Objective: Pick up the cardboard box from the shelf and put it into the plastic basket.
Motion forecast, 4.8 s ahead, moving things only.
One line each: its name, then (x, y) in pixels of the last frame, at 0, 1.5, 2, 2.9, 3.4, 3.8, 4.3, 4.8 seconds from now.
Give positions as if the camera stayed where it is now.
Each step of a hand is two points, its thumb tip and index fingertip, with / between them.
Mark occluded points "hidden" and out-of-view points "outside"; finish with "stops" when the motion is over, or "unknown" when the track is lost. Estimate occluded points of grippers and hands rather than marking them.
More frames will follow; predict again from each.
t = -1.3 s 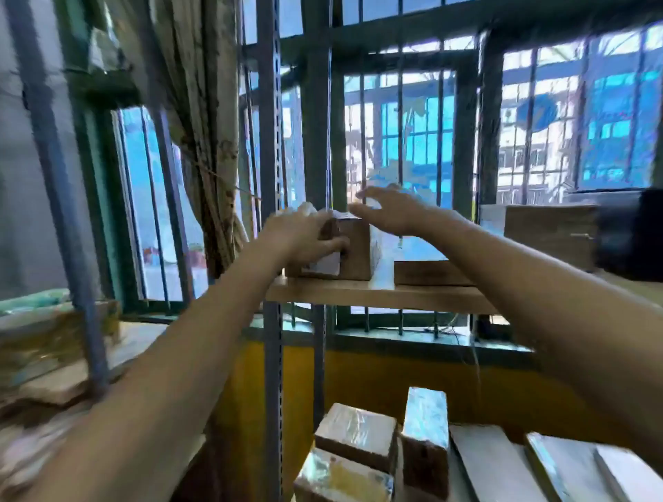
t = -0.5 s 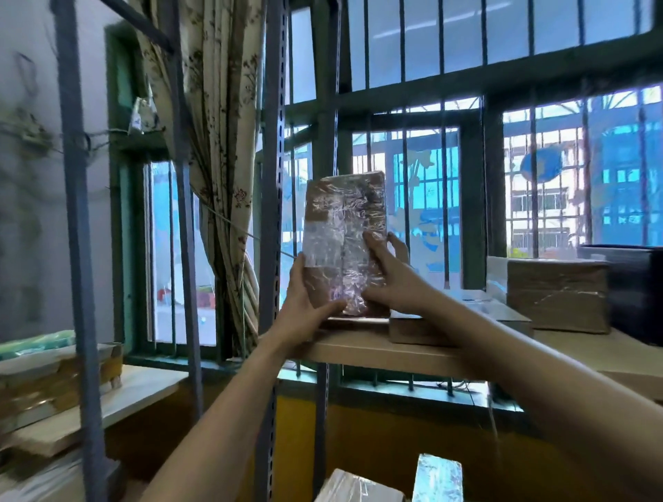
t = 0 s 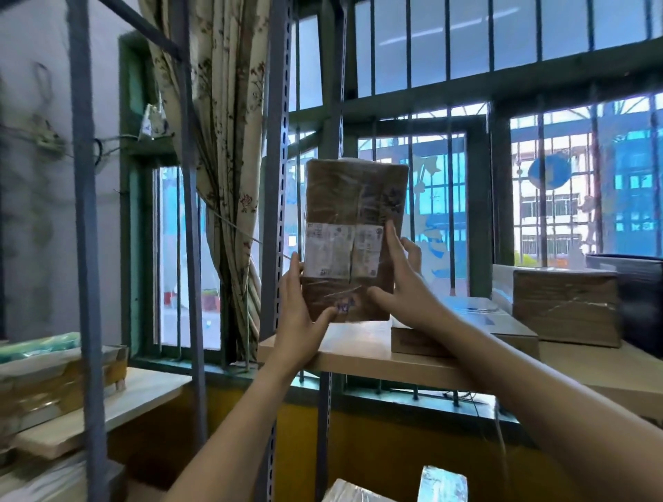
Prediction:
long tape-covered cardboard box: (352, 240) (331, 303) stops
flat cardboard box with yellow sticker and tablet picture: (471, 327) (459, 329) (478, 227) (479, 234) (533, 236) outside hidden hidden
left hand: (340, 305)/(301, 249) (449, 315)/(422, 302) (449, 264)/(413, 217) (437, 256)/(410, 216) (460, 236)/(452, 208) outside unknown
right hand: (364, 287)/(390, 218) (454, 311)/(475, 306) (492, 265)/(528, 216) (530, 233)/(558, 192) (598, 233)/(596, 196) unknown

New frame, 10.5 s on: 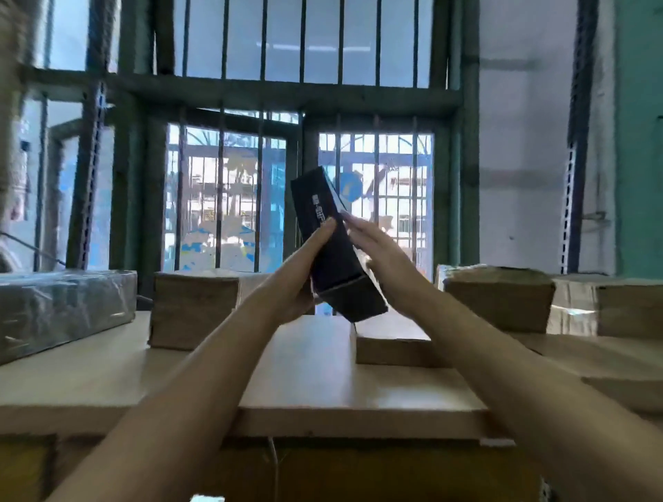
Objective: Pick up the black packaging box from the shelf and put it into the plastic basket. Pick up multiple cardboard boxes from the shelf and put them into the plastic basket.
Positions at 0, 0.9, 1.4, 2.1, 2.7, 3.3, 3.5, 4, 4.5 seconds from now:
black packaging box: (337, 244) (332, 234) (480, 216) outside outside outside outside stops
left hand: (346, 232)/(355, 241) (316, 245)/(293, 218) (442, 211)/(407, 165) outside outside outside outside outside outside
right hand: (348, 227)/(333, 217) (345, 276)/(366, 222) (548, 262)/(561, 203) unknown

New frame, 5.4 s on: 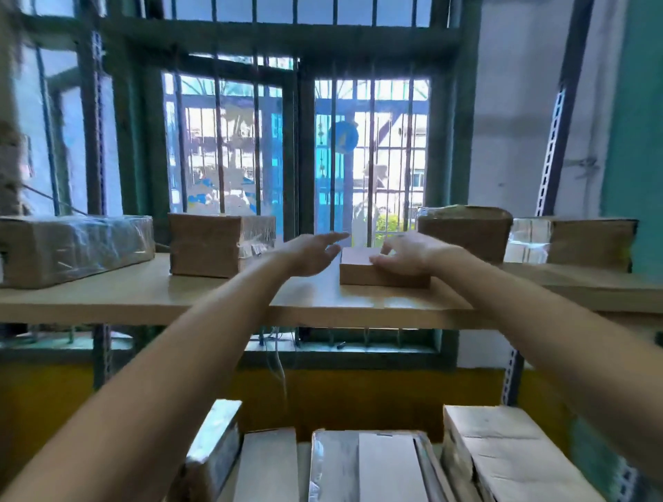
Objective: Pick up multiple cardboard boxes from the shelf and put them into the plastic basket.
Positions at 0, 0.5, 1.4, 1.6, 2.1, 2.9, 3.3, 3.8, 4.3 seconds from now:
flat cardboard box with two red stickers: (381, 267) (353, 266) (342, 204) (342, 199) (335, 190) outside outside outside outside
left hand: (342, 248)/(347, 231) (334, 254)/(324, 245) (344, 210)/(355, 200) (322, 200)/(305, 166) (329, 205)/(321, 167) outside outside outside outside
right hand: (369, 254)/(382, 257) (337, 257)/(358, 255) (346, 199)/(349, 194) (364, 197)/(375, 185) (385, 168)/(396, 154) outside outside outside outside

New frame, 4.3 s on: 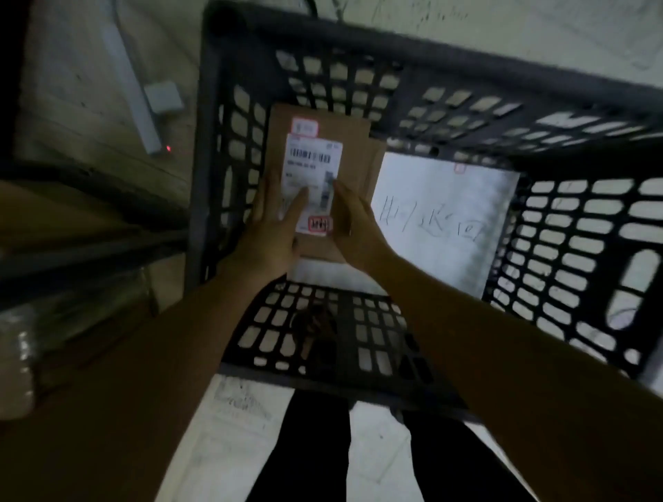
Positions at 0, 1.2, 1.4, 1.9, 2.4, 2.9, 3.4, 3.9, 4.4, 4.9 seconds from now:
flat cardboard box with two red stickers: (314, 181) (317, 199) stops

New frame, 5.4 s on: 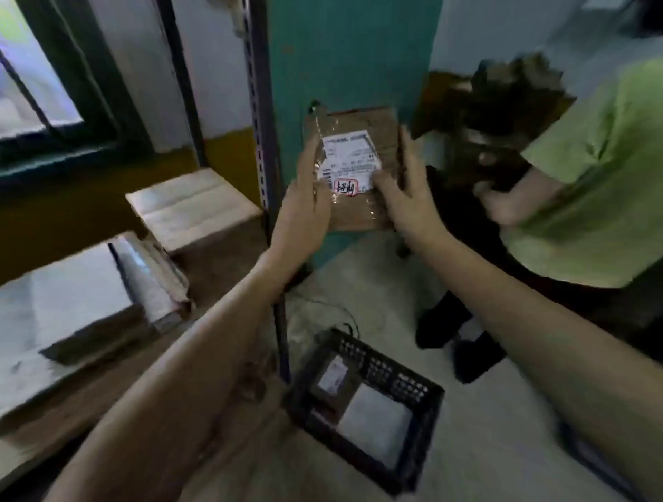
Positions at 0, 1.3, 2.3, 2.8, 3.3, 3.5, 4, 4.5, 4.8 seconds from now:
worn tape-wrapped cardboard box with torn label: (352, 169) (370, 409) hidden hidden hidden hidden hidden hidden hidden
left hand: (321, 174)/(313, 131) (361, 414)/(362, 395) (324, 338)/(324, 326) unknown
right hand: (366, 168)/(397, 135) (374, 414)/(382, 406) (333, 377)/(329, 373) outside unknown

